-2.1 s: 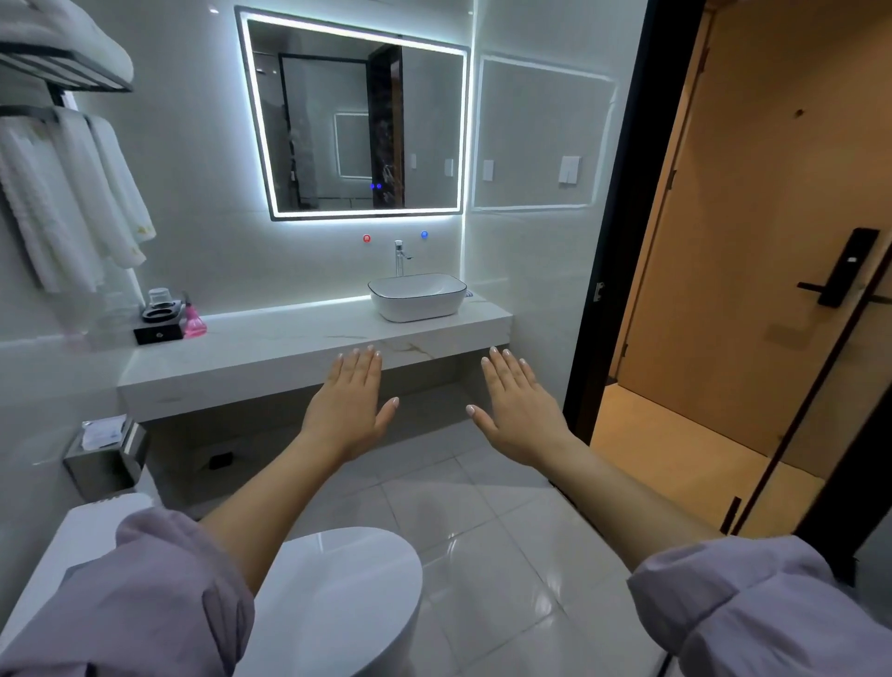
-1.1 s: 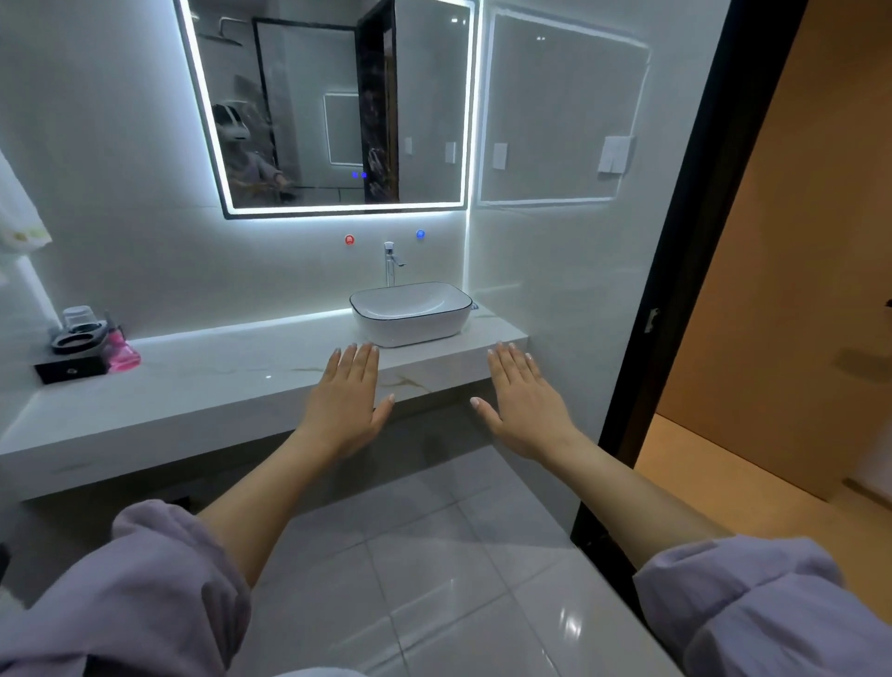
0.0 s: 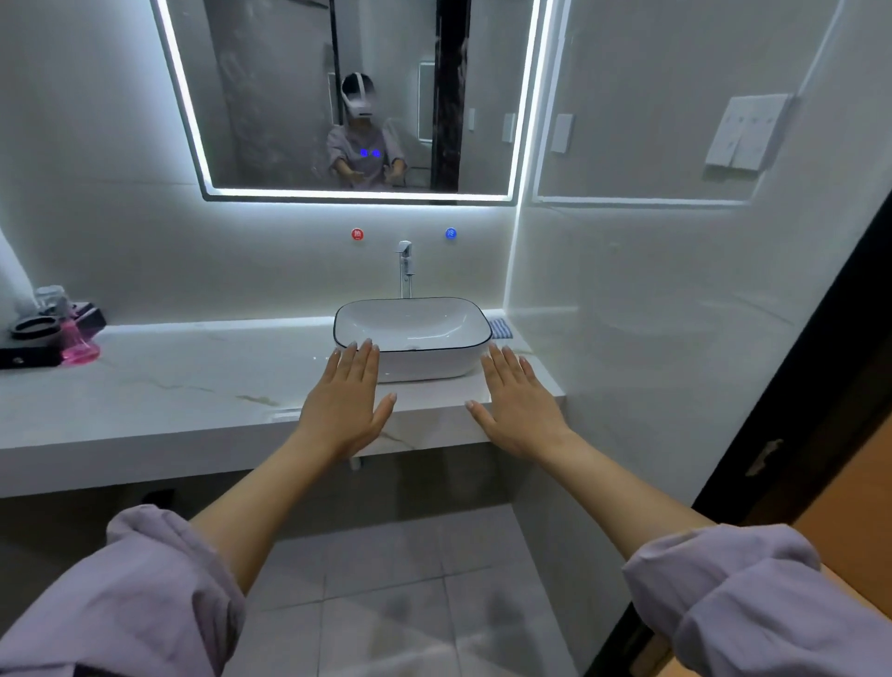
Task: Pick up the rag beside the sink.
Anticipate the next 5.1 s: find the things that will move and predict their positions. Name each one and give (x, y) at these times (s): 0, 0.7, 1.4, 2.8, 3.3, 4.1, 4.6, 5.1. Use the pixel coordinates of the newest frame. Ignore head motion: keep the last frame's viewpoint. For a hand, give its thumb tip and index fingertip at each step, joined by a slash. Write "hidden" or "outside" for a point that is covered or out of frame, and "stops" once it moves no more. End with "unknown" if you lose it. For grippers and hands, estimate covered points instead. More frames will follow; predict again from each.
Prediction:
left hand: (393, 388)/(372, 339) (411, 304)/(398, 274) (423, 278)/(410, 256) (465, 273)/(455, 259) (484, 295)/(472, 287) (484, 325)/(482, 320) (484, 328)/(481, 325) (487, 316)/(482, 318)
right hand: (469, 396)/(487, 346) (451, 310)/(464, 282) (457, 281)/(465, 261) (490, 278)/(500, 265) (499, 303)/(510, 295) (499, 332)/(514, 327) (498, 332)/(504, 331) (491, 326)/(494, 330)

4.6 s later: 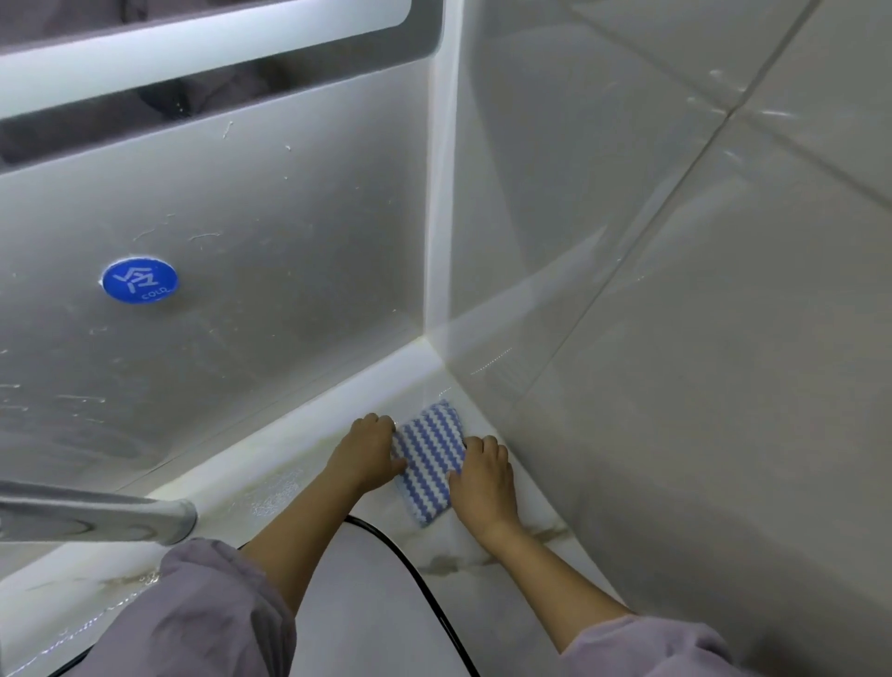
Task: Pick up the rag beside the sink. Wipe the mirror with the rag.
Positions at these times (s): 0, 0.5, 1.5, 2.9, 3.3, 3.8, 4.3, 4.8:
blue and white striped rag: (429, 459) (425, 460) outside hidden hidden hidden hidden hidden
left hand: (408, 455)/(395, 429) (409, 435)/(398, 438) outside unknown
right hand: (451, 461)/(461, 442) (432, 463)/(440, 459) outside/(245, 640) unknown

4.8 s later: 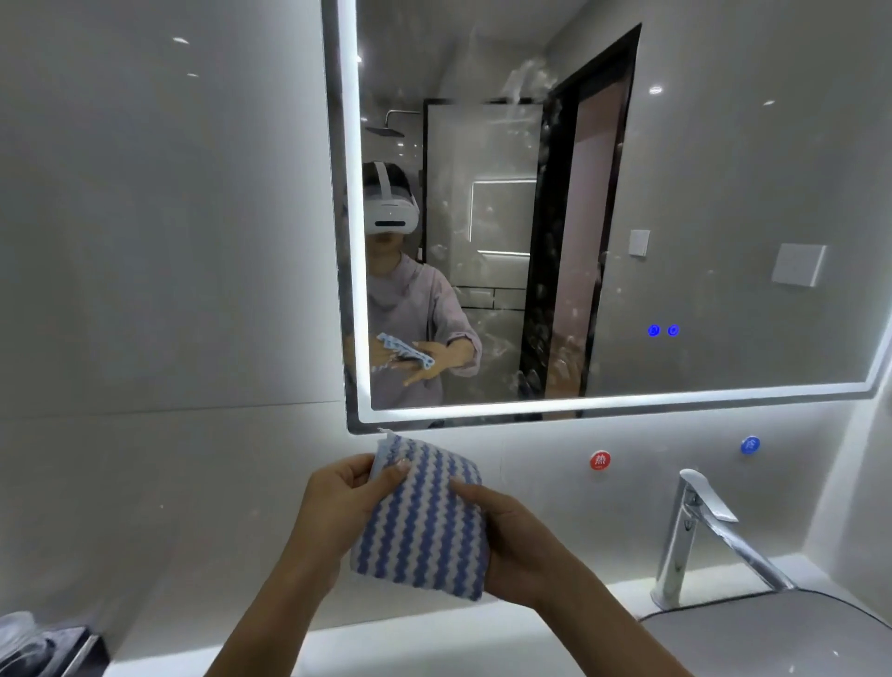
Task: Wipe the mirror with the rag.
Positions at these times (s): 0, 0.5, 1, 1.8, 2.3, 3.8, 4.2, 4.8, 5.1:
blue and white striped rag: (422, 516) (447, 475) (543, 319) (487, 292) (483, 294) (460, 382) (455, 355) (468, 363) (478, 394)
left hand: (406, 461)/(405, 461) (396, 421)/(401, 420) (370, 372)/(331, 318) (394, 342)/(365, 292) stops
right hand: (437, 493)/(412, 500) (470, 439)/(443, 453) (546, 304)/(526, 300) (442, 319)/(471, 279) (461, 308)/(473, 278) (431, 408)/(432, 368) (425, 379)/(422, 341) (438, 390)/(442, 349) (453, 417)/(454, 378)

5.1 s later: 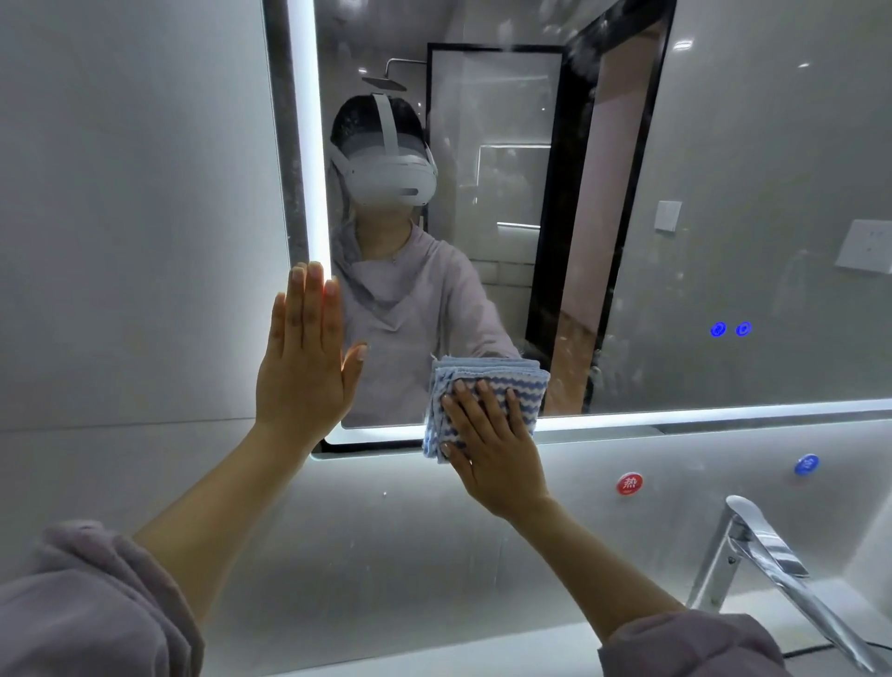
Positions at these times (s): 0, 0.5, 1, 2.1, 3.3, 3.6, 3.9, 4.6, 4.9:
blue and white striped rag: (484, 406) (540, 261) (531, 344) (430, 412) (446, 410) (440, 410) (522, 385) (671, 367) (607, 348)
right hand: (449, 435)/(452, 386) (496, 287)/(509, 226) (489, 373)/(501, 318) (394, 446)/(398, 392) (404, 448)/(414, 396) (409, 445)/(409, 392) (487, 416)/(492, 364) (633, 388)/(650, 339) (561, 370)/(583, 317)

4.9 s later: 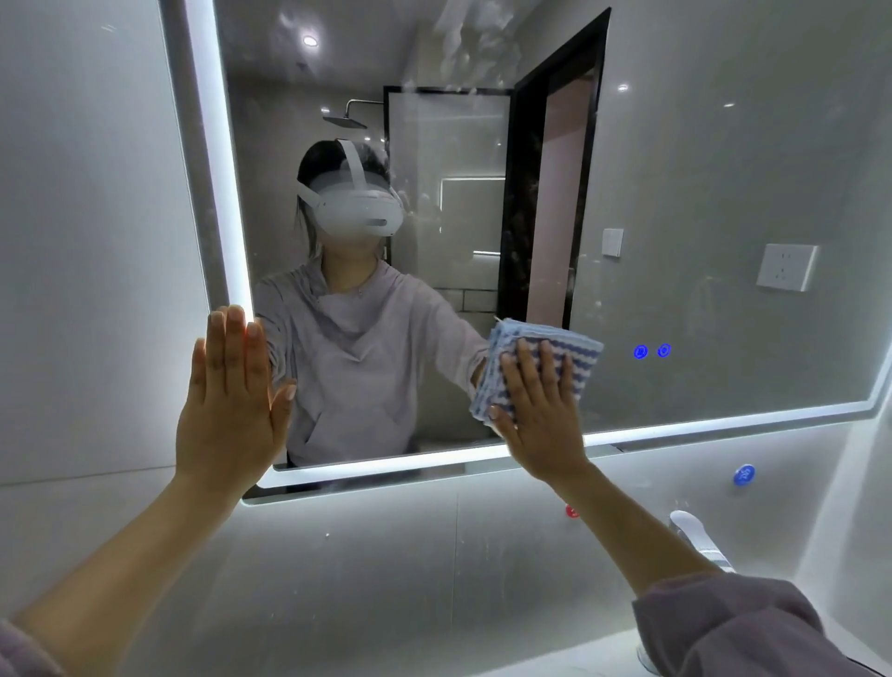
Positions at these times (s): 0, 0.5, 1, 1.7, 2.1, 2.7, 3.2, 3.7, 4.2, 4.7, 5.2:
blue and white striped rag: (537, 374) (453, 347) (605, 315) (455, 352) (451, 377) (611, 403) (477, 422) (437, 426) (603, 403) (535, 308) (364, 264)
right hand: (495, 398)/(513, 345) (420, 387)/(415, 332) (571, 337)/(586, 284) (410, 387)/(418, 328) (420, 413)/(418, 363) (576, 427)/(587, 380) (439, 454)/(447, 403) (411, 462)/(402, 415) (572, 426)/(576, 386) (490, 331)/(520, 279) (318, 303)/(319, 238)

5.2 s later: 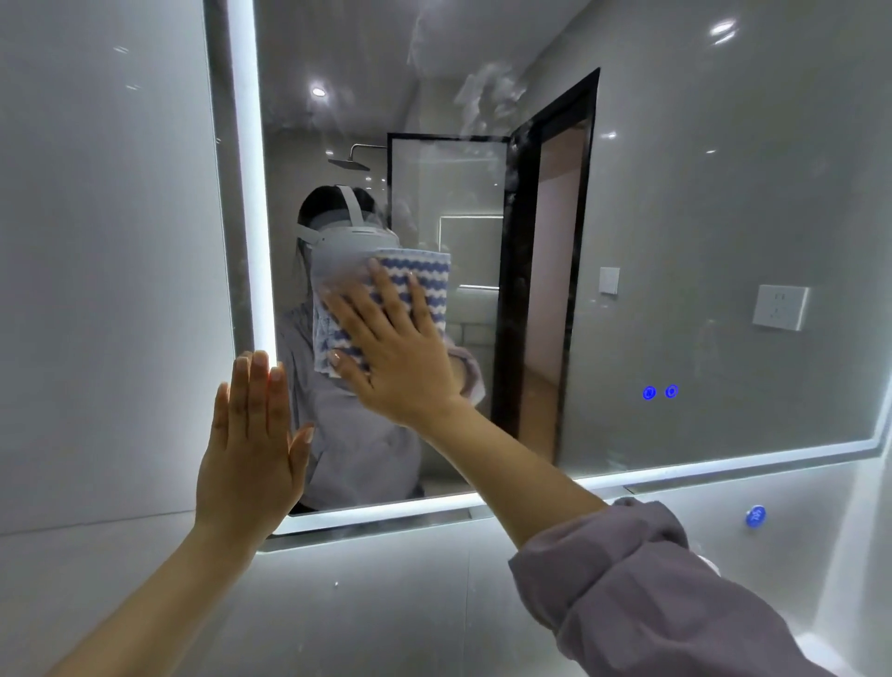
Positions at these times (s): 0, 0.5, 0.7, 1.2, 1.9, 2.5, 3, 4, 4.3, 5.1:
blue and white striped rag: (383, 310) (557, 296) (633, 300) (558, 267) (259, 260) (465, 244) (488, 262) (282, 140) (286, 140) (305, 277)
right hand: (338, 348)/(340, 286) (518, 320)/(535, 267) (601, 315)/(624, 275) (514, 282)/(545, 237) (217, 310)/(210, 239) (420, 277)/(435, 213) (434, 291)/(463, 232) (222, 192)/(229, 110) (218, 188)/(234, 108) (256, 327)/(253, 255)

